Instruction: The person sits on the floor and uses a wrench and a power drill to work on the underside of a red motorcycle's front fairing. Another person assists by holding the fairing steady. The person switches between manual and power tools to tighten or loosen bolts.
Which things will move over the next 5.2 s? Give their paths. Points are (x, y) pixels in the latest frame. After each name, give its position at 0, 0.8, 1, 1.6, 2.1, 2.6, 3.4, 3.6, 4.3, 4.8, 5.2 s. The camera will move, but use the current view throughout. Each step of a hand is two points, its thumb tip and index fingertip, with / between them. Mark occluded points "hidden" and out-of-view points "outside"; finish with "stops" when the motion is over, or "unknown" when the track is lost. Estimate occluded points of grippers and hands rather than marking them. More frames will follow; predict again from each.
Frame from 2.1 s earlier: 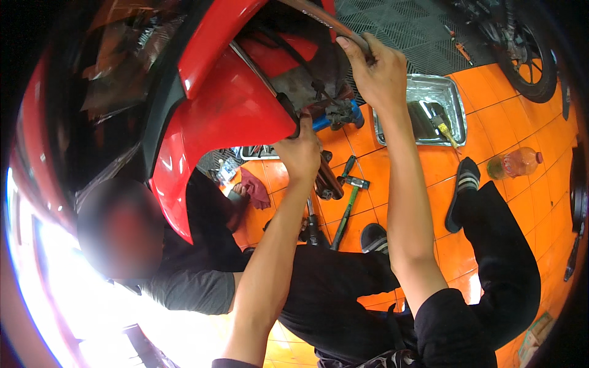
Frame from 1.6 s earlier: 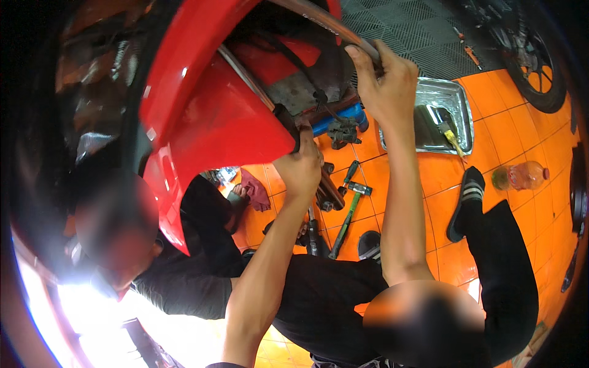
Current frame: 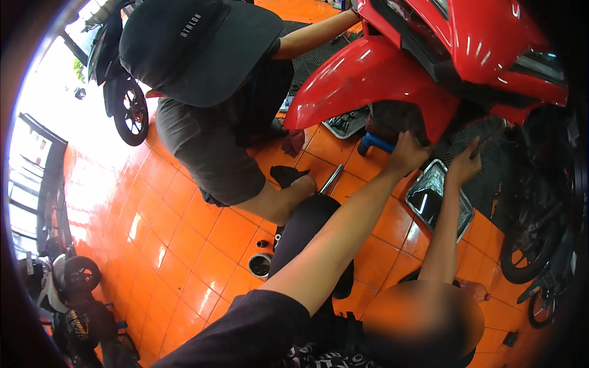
L-shaped metal socket wrench: (480, 145) (396, 251) (385, 252) (389, 254) (391, 254) (391, 255) (397, 253) (411, 227) (488, 150) (499, 126) (501, 124)
black motorcycle front fork leg: (416, 152) (401, 178) (401, 178) (403, 168) (405, 159) (409, 156) (421, 165) (407, 162) (413, 159) (412, 153) (412, 153)
left hand: (433, 143)/(424, 138) (384, 166)/(375, 158) (359, 146)/(352, 145) (396, 180)/(391, 175) (415, 178)/(403, 157) (415, 162)/(402, 137) (423, 171)/(420, 160) (418, 170)/(414, 167) (414, 170)/(411, 169) (417, 172)/(415, 164) (419, 174)/(416, 165)
right hand: (478, 138)/(464, 151) (390, 251)/(388, 266) (382, 252)/(378, 265) (383, 262)/(384, 267) (384, 264)/(388, 268) (383, 264)/(387, 267) (391, 253)/(390, 257) (410, 235)/(410, 236) (483, 155)/(467, 162) (495, 130)/(480, 139) (497, 126)/(481, 138)

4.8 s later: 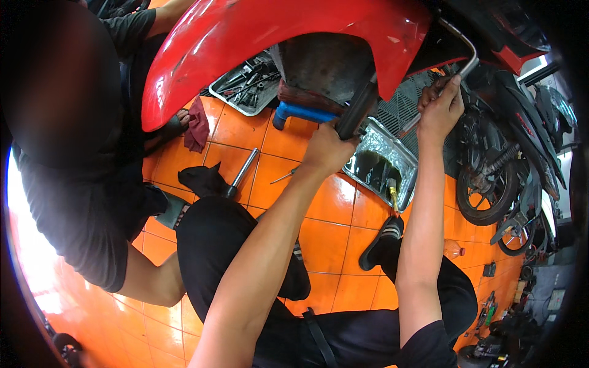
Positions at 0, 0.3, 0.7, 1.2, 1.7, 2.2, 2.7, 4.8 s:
L-shaped metal socket wrench: (463, 73) (466, 71) (466, 66) (458, 74) (429, 79) (419, 77) (425, 99) (428, 117)
left hand: (354, 139)/(348, 129) (357, 141)/(349, 129) (357, 140)/(348, 129) (356, 138)/(349, 130) (353, 131)/(345, 128) (345, 131)/(337, 126) (349, 127)/(335, 118) (346, 69)/(363, 72)
right hand: (459, 77)/(437, 89) (461, 73)/(439, 87) (460, 67)/(445, 78) (441, 83)/(426, 100) (408, 85)/(398, 100) (411, 86)/(401, 90) (418, 104)/(408, 110) (411, 112)/(410, 129)

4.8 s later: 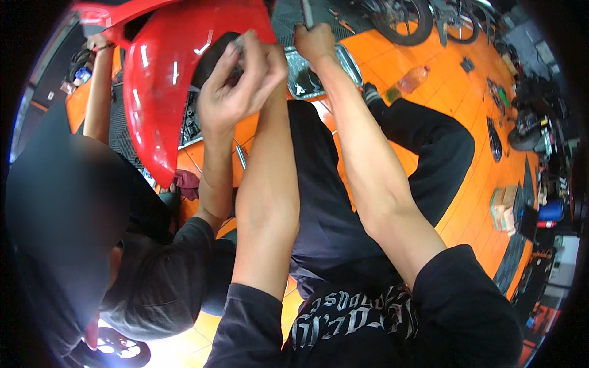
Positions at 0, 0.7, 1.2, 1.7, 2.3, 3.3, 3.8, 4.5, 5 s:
L-shaped metal socket wrench: (307, 17) (302, 12) outside (325, 68) (332, 141) (330, 136) stops
black motorcycle front fork leg: hidden hidden (279, 80) (279, 87) (261, 98) (256, 86) stops
left hand: (238, 46)/(248, 38) outside outside outside (251, 53)/(239, 58) (254, 58)/(244, 64) (259, 56)/(247, 64) (255, 59)/(245, 65) (254, 59)/(244, 65)
right hand: (295, 25)/(305, 33) (291, 26)/(296, 39) (286, 26)/(287, 32) (322, 91)/(321, 101) (331, 153)/(334, 161) (331, 154)/(336, 152) stops

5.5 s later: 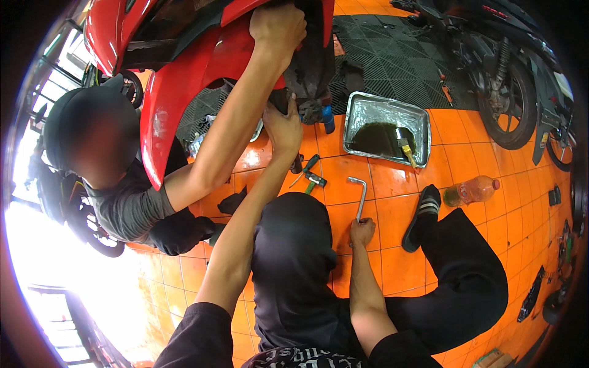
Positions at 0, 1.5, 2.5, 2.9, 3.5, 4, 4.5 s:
left hand: (293, 93)/(262, 83) (297, 99)/(272, 90) (296, 99)/(274, 93) (294, 99)/(277, 92) (298, 101)/(279, 89) (293, 100)/(272, 93) (299, 100)/(280, 92)
right hand: (356, 220)/(362, 223) (356, 220)/(363, 223) (355, 219)/(362, 223) (306, 21)/(313, 21) (290, 8)/(288, 1) (357, 122)/(363, 124) (361, 206)/(369, 207)

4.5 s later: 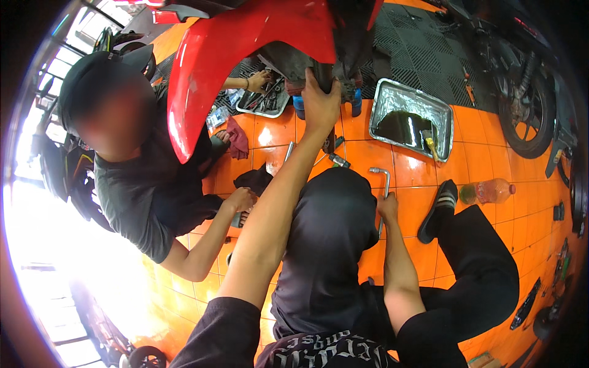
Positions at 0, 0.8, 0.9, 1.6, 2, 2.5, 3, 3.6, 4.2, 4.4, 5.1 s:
L-shaped metal socket wrench: (385, 195) (397, 8) outside (395, 19) (395, 86) (395, 205) (388, 193) (393, 219) stops
yellow and black cordless impact driver: hidden hidden hidden hidden hidden hidden (236, 127) (299, 177) (359, 201) (405, 200) (408, 241)
black motorcycle front fork leg: (325, 97) (327, 96) (328, 96) (328, 95) (333, 101) (318, 100) (325, 99) (332, 103) (338, 102) (338, 110) (338, 110)
left hand: (341, 79)/(321, 67) (338, 81)/(318, 69) (339, 81)/(317, 67) (336, 81)/(315, 66) (333, 81)/(317, 70) (336, 83)/(324, 70) (336, 82)/(323, 71) (334, 87)/(326, 85) (333, 91)/(317, 84) (353, 130)/(343, 127) (375, 190)/(374, 191)
right hand: (381, 194)/(388, 195) (387, 22)/(379, 44) (380, 12)/(375, 33) (383, 1)/(377, 0) (372, 6)/(366, 10) (395, 189)/(395, 205) (386, 187)/(392, 182) (301, 201)/(304, 172) (335, 213)/(349, 196) (381, 211)/(403, 202) (378, 252)/(395, 237)

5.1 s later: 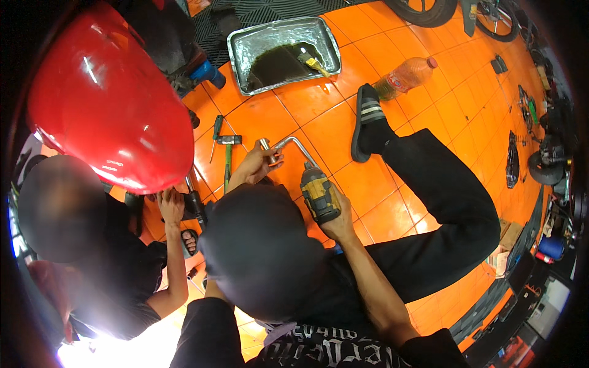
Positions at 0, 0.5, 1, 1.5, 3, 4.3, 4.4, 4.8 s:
yellow and black cordless impact driver: (319, 194) (313, 197) (293, 205) (290, 208) outside outside outside outside
small metal socket: (265, 145) (276, 145) (270, 134) (267, 141) hidden hidden hidden hidden
black motorcycle front fork leg: (191, 118) (191, 118) (191, 118) (191, 118) (191, 118) (165, 94) (164, 100) (140, 107)
left hand: (276, 145)/(276, 146) (266, 112)/(266, 123) (277, 125)/(271, 139) (282, 137)/(276, 147) unknown
right hand: (310, 207)/(318, 182) (297, 206)/(305, 178) (281, 213)/(293, 176) (278, 209)/(287, 183) (119, 26)/(119, 11) (105, 35)/(106, 14) (92, 37)/(96, 19) outside

